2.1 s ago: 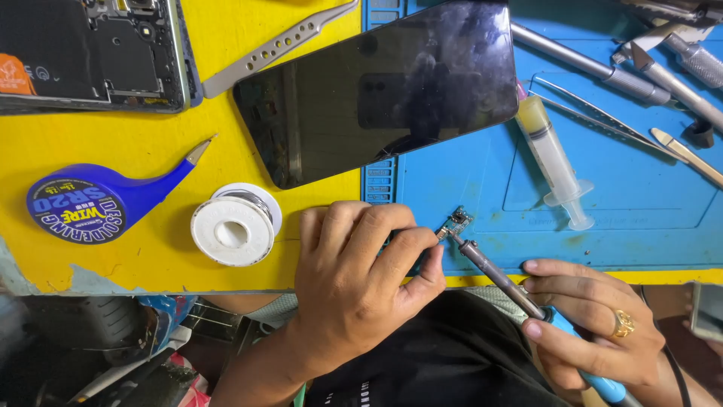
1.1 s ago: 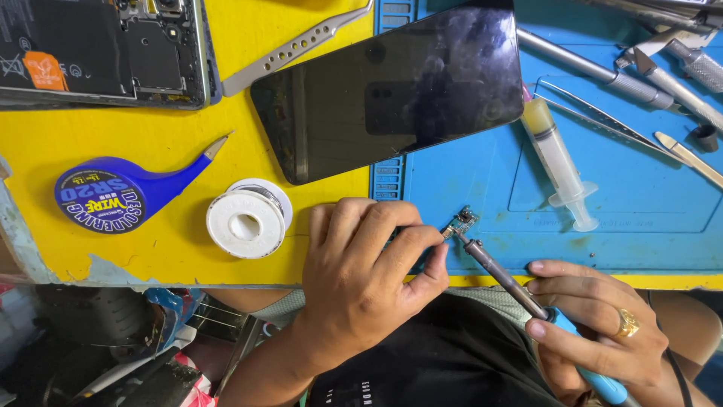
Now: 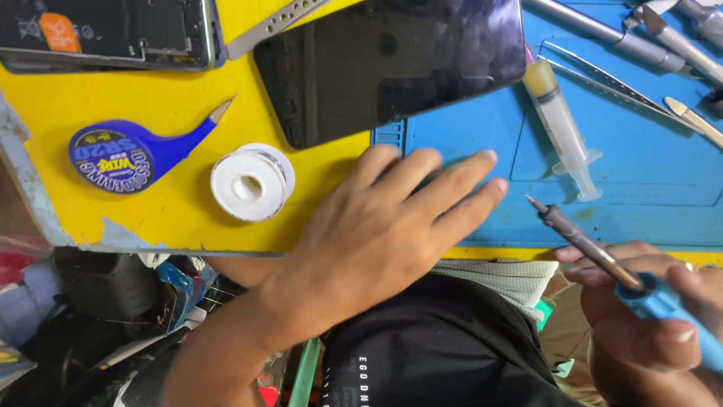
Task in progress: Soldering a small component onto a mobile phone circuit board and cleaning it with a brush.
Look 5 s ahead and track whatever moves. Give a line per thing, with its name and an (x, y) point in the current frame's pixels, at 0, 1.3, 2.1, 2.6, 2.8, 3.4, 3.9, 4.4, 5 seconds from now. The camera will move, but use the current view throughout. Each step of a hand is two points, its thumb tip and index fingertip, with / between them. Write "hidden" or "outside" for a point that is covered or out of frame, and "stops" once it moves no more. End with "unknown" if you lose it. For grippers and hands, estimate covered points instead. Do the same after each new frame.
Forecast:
blue-handled soldering iron: (650, 297) (565, 300) stops
left hand: (461, 199)/(494, 186) (439, 204)/(452, 198) stops
right hand: (685, 328)/(602, 280) (569, 325)/(549, 310) (557, 332)/(540, 309) (556, 339)/(541, 311) (553, 337)/(541, 309) (556, 334)/(541, 308) (553, 321)/(541, 308) (558, 341)/(543, 312) (559, 341)/(543, 311)

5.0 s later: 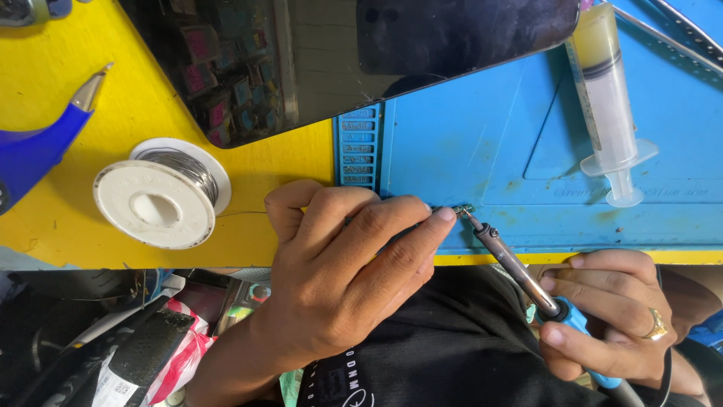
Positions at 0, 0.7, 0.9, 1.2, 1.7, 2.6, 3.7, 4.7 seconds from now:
blue-handled soldering iron: (566, 315) (568, 316) (572, 319) (569, 316) (567, 316) (567, 315) (622, 329) (568, 320)
left hand: (430, 220)/(443, 221) (430, 218)/(441, 219) (429, 217)/(443, 222) (429, 218)/(443, 221) (429, 220)/(442, 222) (431, 220)/(443, 224) (432, 228)/(437, 229) (436, 236)/(444, 226)
right hand: (561, 361)/(546, 329) (561, 360)/(548, 331) (571, 367)/(553, 332) (560, 356)/(547, 329) (561, 356)/(547, 330) (558, 359)/(545, 329) (618, 367)/(618, 348) (564, 354)/(553, 331)

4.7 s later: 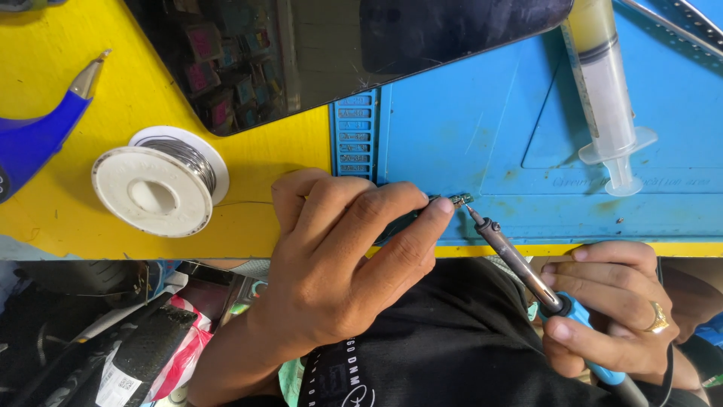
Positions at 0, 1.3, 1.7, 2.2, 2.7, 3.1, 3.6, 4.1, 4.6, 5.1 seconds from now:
blue-handled soldering iron: (567, 312) (613, 340) (592, 328) (587, 312) (580, 307) stops
straight perforated metal tweezers: (688, 27) hidden (328, 196) (317, 291) (369, 302) (367, 302) stops
left hand: (432, 222)/(439, 212) outside (401, 237)/(407, 201) (403, 262)/(397, 242) (423, 235)/(430, 235) (415, 233)/(424, 234) (414, 232)/(425, 229) (412, 231)/(425, 232) (412, 228)/(423, 233) (409, 228)/(423, 239)
right hand: (563, 345)/(552, 323) (618, 358)/(596, 331) (595, 344)/(578, 323) (590, 336)/(572, 314) (578, 338)/(561, 314) (580, 333)/(562, 318) (575, 332)/(558, 314) (575, 327)/(562, 315) (574, 325)/(561, 317) (562, 327)/(555, 311)

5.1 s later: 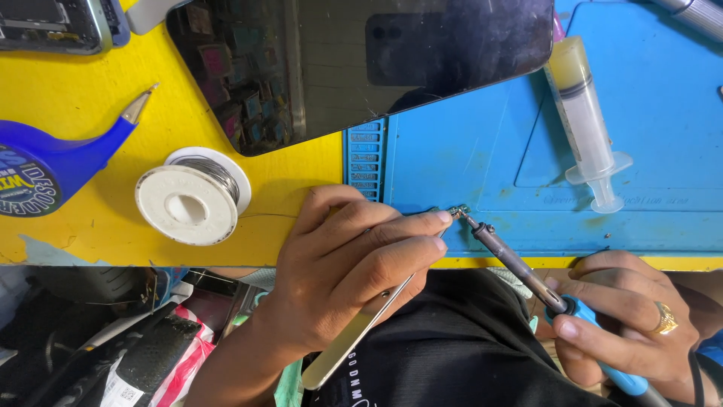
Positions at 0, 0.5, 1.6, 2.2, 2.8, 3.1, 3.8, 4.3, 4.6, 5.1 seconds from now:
blue-handled soldering iron: (574, 313) (580, 319) (570, 312) (571, 314) (569, 315) (568, 321) (574, 319) (576, 327) stops
straight perforated metal tweezers: (375, 308) (375, 307) (376, 308) (376, 308) (376, 308) (376, 309) (377, 310) (368, 322) (363, 325) (347, 326)
left hand: (418, 237)/(431, 247) (422, 237)/(431, 244) (419, 234)/(432, 243) (419, 236)/(432, 243) (420, 235)/(430, 244) (419, 234)/(432, 246) (420, 241)/(432, 246) (424, 253)/(428, 254) (406, 252)/(417, 260) (412, 274)/(405, 271)
right hand: (561, 335)/(555, 320) (583, 343)/(564, 329) (554, 327)/(551, 321) (555, 328)/(553, 323) (553, 331)/(551, 325) (560, 341)/(551, 332) (566, 335)/(560, 328) (555, 335)/(557, 337) (567, 348)/(558, 339) (565, 348)/(565, 339)

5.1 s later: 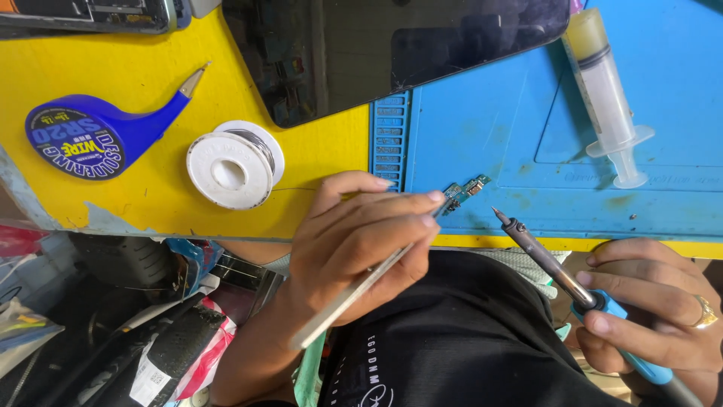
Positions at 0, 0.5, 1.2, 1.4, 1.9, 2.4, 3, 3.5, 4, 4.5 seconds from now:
blue-handled soldering iron: (601, 309) (599, 308) (589, 297) (588, 296) (587, 295) (586, 297) (583, 295) (586, 295) stops
small green circuit board: (463, 192) (468, 186) (466, 177) stops
straight perforated metal tweezers: (371, 275) (389, 278) (400, 269) (397, 270) stops
left hand: (433, 232)/(426, 223) (447, 223)/(445, 220) (443, 206)/(452, 205) (439, 203)/(448, 205) (429, 198)/(445, 206) (435, 199)/(446, 208) (431, 197)/(443, 204) stops
right hand: (587, 328)/(588, 316) (583, 323)/(585, 312) (562, 316)/(565, 306) (566, 317)/(562, 306) (563, 310)/(562, 305) (564, 310)/(563, 307) (555, 302)/(559, 304) (563, 316)/(561, 305) (571, 319)/(561, 305) (574, 323)/(565, 308)

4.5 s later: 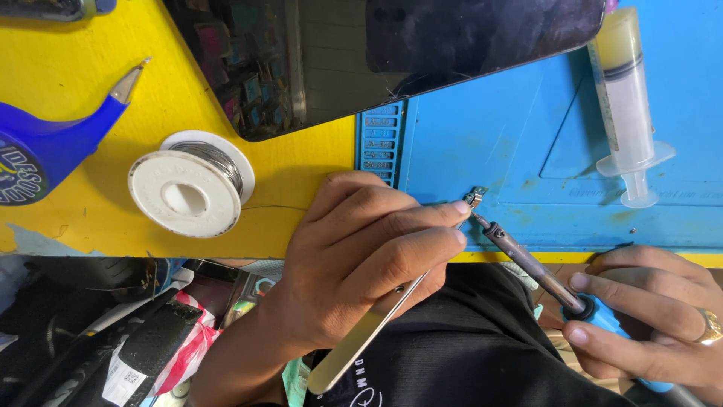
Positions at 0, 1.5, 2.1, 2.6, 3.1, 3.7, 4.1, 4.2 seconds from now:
blue-handled soldering iron: (593, 313) (616, 318) outside outside outside hidden hidden hidden
small green circuit board: (471, 200) (473, 207) (511, 242) (547, 276) (547, 276) (511, 259) (502, 275) (519, 301)
straight perforated metal tweezers: (387, 302) (384, 288) outside stops
left hand: (430, 223)/(449, 241) (451, 232)/(450, 241) outside outside outside (505, 279)/(514, 246) (504, 278)/(523, 275) (527, 305)/(550, 296)
right hand: (573, 339)/(567, 327) (606, 337)/(600, 328) outside outside outside outside unknown

